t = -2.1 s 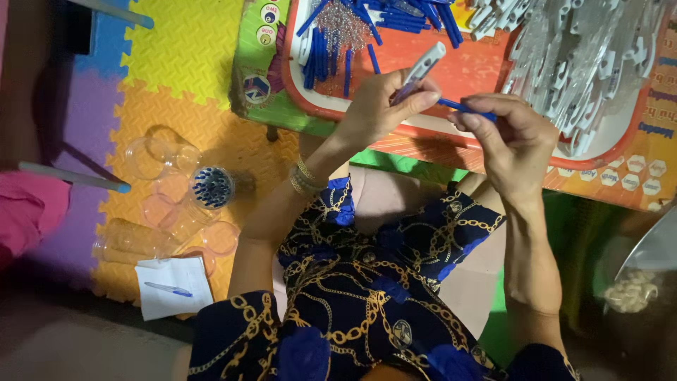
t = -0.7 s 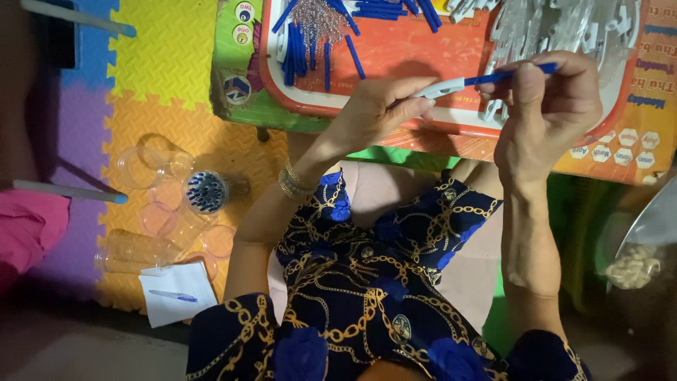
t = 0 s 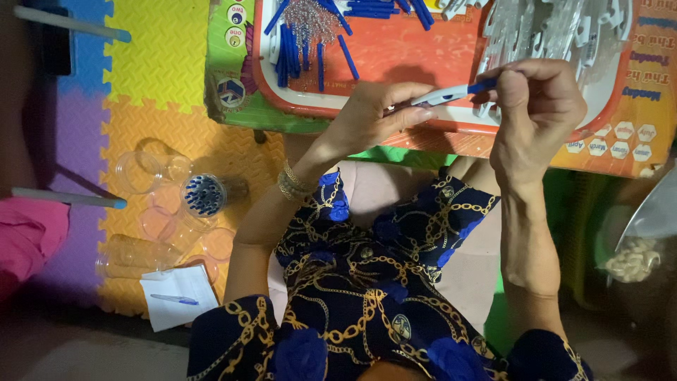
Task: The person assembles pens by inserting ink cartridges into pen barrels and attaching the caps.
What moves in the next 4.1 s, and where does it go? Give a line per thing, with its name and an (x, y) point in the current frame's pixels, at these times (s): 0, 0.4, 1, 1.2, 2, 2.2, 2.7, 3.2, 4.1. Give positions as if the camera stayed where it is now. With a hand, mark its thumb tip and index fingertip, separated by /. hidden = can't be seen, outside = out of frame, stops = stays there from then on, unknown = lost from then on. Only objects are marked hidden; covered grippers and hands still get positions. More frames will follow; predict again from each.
clear pen barrel with white clip: (423, 101) (423, 101) (421, 102) (420, 104) (433, 113) (451, 120) (403, 92) (423, 159) (391, 172)
plastic cup full of pens: (207, 195) (207, 195) (207, 195) (207, 195) (207, 195) (207, 195) (207, 195) (207, 195) (217, 180)
left hand: (432, 115)/(442, 99) (430, 115)/(440, 98) (425, 113)/(437, 93) (429, 114)/(442, 95) (441, 124)/(457, 106) (456, 130)/(476, 109) (404, 109)/(418, 94) (265, 146)/(269, 136) (192, 177)/(195, 167)
right hand: (510, 69)/(509, 75) (491, 77)/(507, 77) (465, 85)/(470, 82) (469, 97)/(467, 83) (478, 109)/(489, 108) (491, 109)/(494, 109) (474, 115)/(477, 99) (459, 134)/(441, 133) (423, 145)/(416, 146)

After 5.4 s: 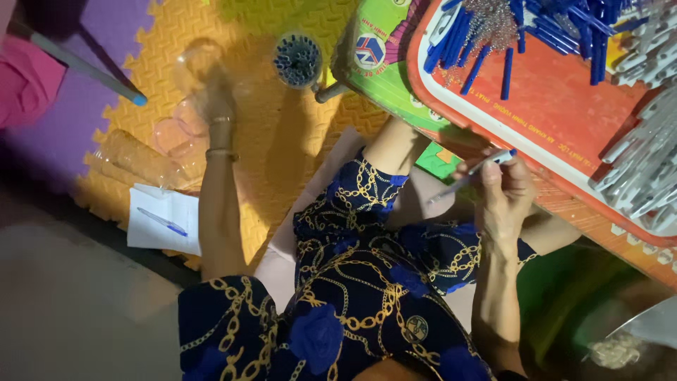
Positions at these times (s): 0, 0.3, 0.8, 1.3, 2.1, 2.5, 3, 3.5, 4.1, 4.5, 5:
clear pen barrel with white clip: (472, 177) (423, 161) (319, 126) (253, 104) (258, 103) stops
clear plastic cup: (203, 68) (258, 107) (264, 101) stops
thin blue ink refill: hidden hidden hidden hidden hidden (633, 17) (441, 50) (430, 47) (445, 47) (461, 31) (505, 61)
small metal spring: hidden hidden hidden hidden hidden hidden hidden hidden (535, 46) (533, 79) (563, 97)
left hand: (226, 70)/(211, 69) (269, 121)/(270, 111) (351, 139)/(347, 121) (244, 92)/(240, 83) (298, 75)/(295, 64) (483, 83)/(493, 62) (445, 38)/(453, 34) (430, 39)/(439, 31) (460, 42)/(464, 24) (466, 25)/(476, 7) (511, 68)/(536, 45)
right hand: (489, 161)/(483, 149) (424, 153)/(432, 142) (390, 158)/(400, 137) (634, 41)/(657, 42) outside (649, 24)/(649, 31) (503, 80)/(508, 45) (515, 39)/(514, 36) (551, 52)/(536, 47) (553, 85)/(543, 75) (587, 102)/(574, 91)

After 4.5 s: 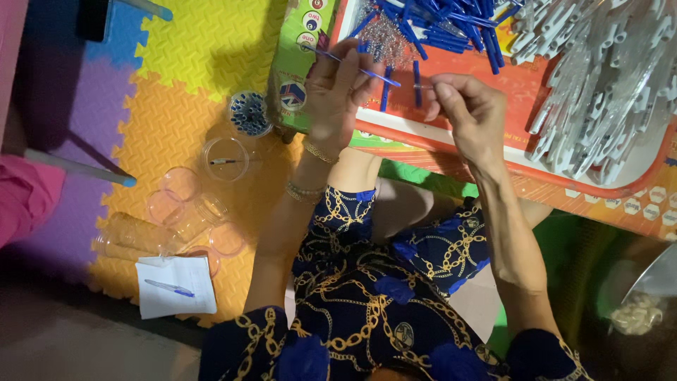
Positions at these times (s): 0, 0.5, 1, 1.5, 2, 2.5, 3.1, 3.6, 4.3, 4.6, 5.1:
thin blue ink refill: (351, 66) (385, 82) (427, 109) (428, 112) (434, 123) (429, 123) (415, 119) (414, 122) (422, 116) (431, 123) (440, 131)
small metal spring: (423, 87) (449, 96) (477, 105) (481, 110) (452, 122) (446, 125) (432, 119) (431, 122) (437, 115) (442, 123) hidden
clear pen barrel with white clip: hidden hidden hidden hidden hidden hidden hidden hidden (519, 120) (509, 129) (504, 133)
left hand: (352, 60)/(356, 44) (392, 86)/(404, 63) (409, 113)/(431, 99) (412, 115)/(432, 103) (429, 130)/(448, 116) (428, 124)/(432, 120) (412, 119)/(415, 122) (410, 122)/(413, 125) (416, 118)/(419, 116) (425, 124)/(427, 120) (436, 131)/(438, 127)
right hand: (440, 88)/(430, 81) (467, 95)/(458, 88) (499, 103)/(487, 100) (504, 105)/(490, 104) (467, 119)/(460, 116) (502, 103)/(505, 95) (499, 32)/(509, 29) (539, 25)/(539, 26) (605, 116)/(589, 123) (588, 129)/(572, 132) (578, 133)/(567, 132)

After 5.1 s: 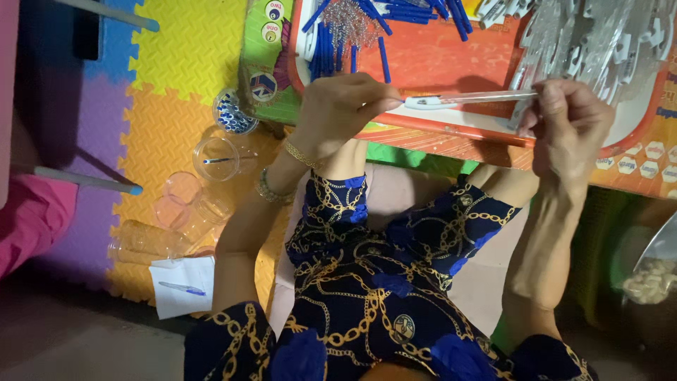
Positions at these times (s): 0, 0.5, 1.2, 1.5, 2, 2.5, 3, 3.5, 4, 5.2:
clear pen barrel with white clip: (473, 98) (461, 101) (369, 50) (361, 49) (394, 81) (406, 91) (414, 104) (426, 104) (424, 107) (419, 111)
blue pen plunger tube: (384, 60) (388, 62) (392, 65) (394, 66) (475, 60) (475, 85) (482, 99) (499, 100) (495, 104) (487, 110)
left hand: (394, 101)/(398, 98) (435, 69)/(428, 54) (374, 40)/(371, 27) (365, 61)/(376, 40) (399, 87)/(412, 58) (411, 95)/(433, 73) (420, 110)/(435, 94) (429, 111)/(442, 93) (427, 113)/(441, 96) (424, 118)/(437, 100)
right hand: (546, 88)/(537, 89) (504, 102)/(495, 105) (427, 74)/(411, 91) (391, 66)/(409, 63) (504, 67)/(495, 68) (507, 82)/(498, 90) (507, 91)/(504, 90) (527, 81)/(528, 104) (519, 88)/(521, 108) (513, 95)/(510, 108)

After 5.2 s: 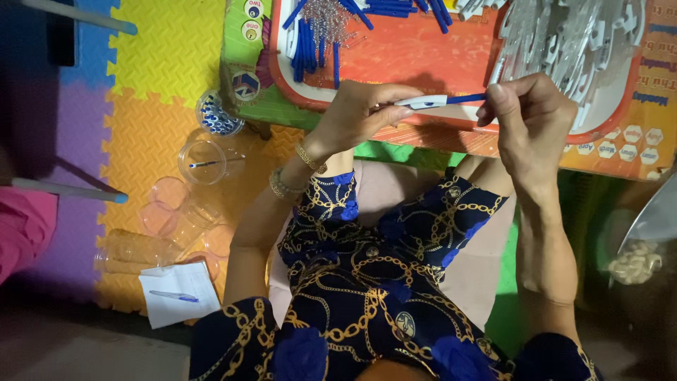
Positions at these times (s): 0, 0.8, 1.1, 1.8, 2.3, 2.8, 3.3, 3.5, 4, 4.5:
clear pen barrel with white clip: (403, 104) (402, 106) (401, 106) (401, 109) (401, 113) (407, 118) (408, 113) (409, 115) (408, 118) (257, 121)
blue pen plunger tube: (470, 98) (475, 100) (471, 98) (463, 105) (457, 112) (452, 115) hidden hidden hidden hidden
left hand: (409, 110)/(421, 92) (407, 109)/(418, 94) (404, 109)/(416, 94) (409, 117)/(418, 104) (404, 117)/(418, 103) (412, 124)/(425, 110) (415, 120)/(428, 99) (414, 123)/(426, 105) (416, 124)/(425, 105) (270, 119)/(274, 99)
right hand: (494, 83)/(492, 97) (517, 78)/(510, 103) (513, 72)/(507, 100) (486, 96)/(485, 99) (480, 104)/(483, 106) (451, 117)/(458, 113) (443, 106)/(450, 107) (452, 103)/(460, 103) (442, 113)/(445, 103) (462, 118)/(457, 104)

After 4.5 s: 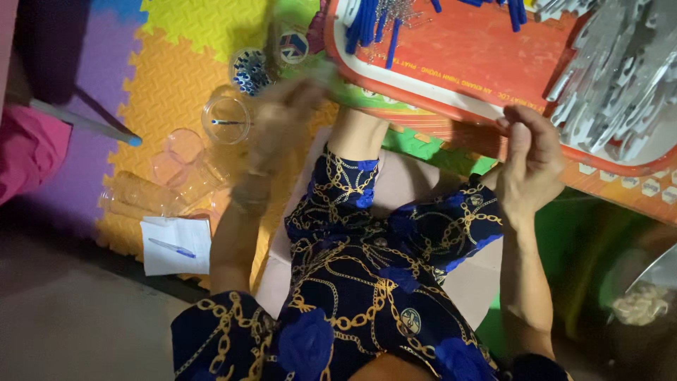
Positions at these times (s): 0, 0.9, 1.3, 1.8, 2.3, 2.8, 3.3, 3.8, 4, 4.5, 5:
clear pen barrel with white clip: (307, 87) (208, 121) (232, 121) stops
thin blue ink refill: hidden hidden hidden (533, 14) (572, 52) (492, 49) (483, 62) (484, 71) (484, 75) (483, 77) (482, 89)
small metal spring: hidden hidden hidden hidden hidden (468, 37) (475, 57) (477, 67) hidden hidden hidden
left hand: (320, 88)/(327, 68) (214, 106)/(209, 104) (286, 75)/(286, 71) (415, 41)/(417, 38) (428, 5)/(427, 9) (464, 44)/(474, 28) (470, 60)/(482, 51) (472, 69)/(481, 60) (473, 71)/(483, 65) (474, 72)/(481, 69) (472, 92)/(470, 90)
right hand: (522, 126)/(518, 110) (509, 27)/(506, 23) outside (552, 28)/(558, 15) (592, 42)/(593, 43) (500, 61)/(498, 38) (491, 70)/(489, 57) (492, 77)/(492, 68) (487, 78)/(486, 67) (487, 78)/(488, 69) (473, 97)/(488, 81)

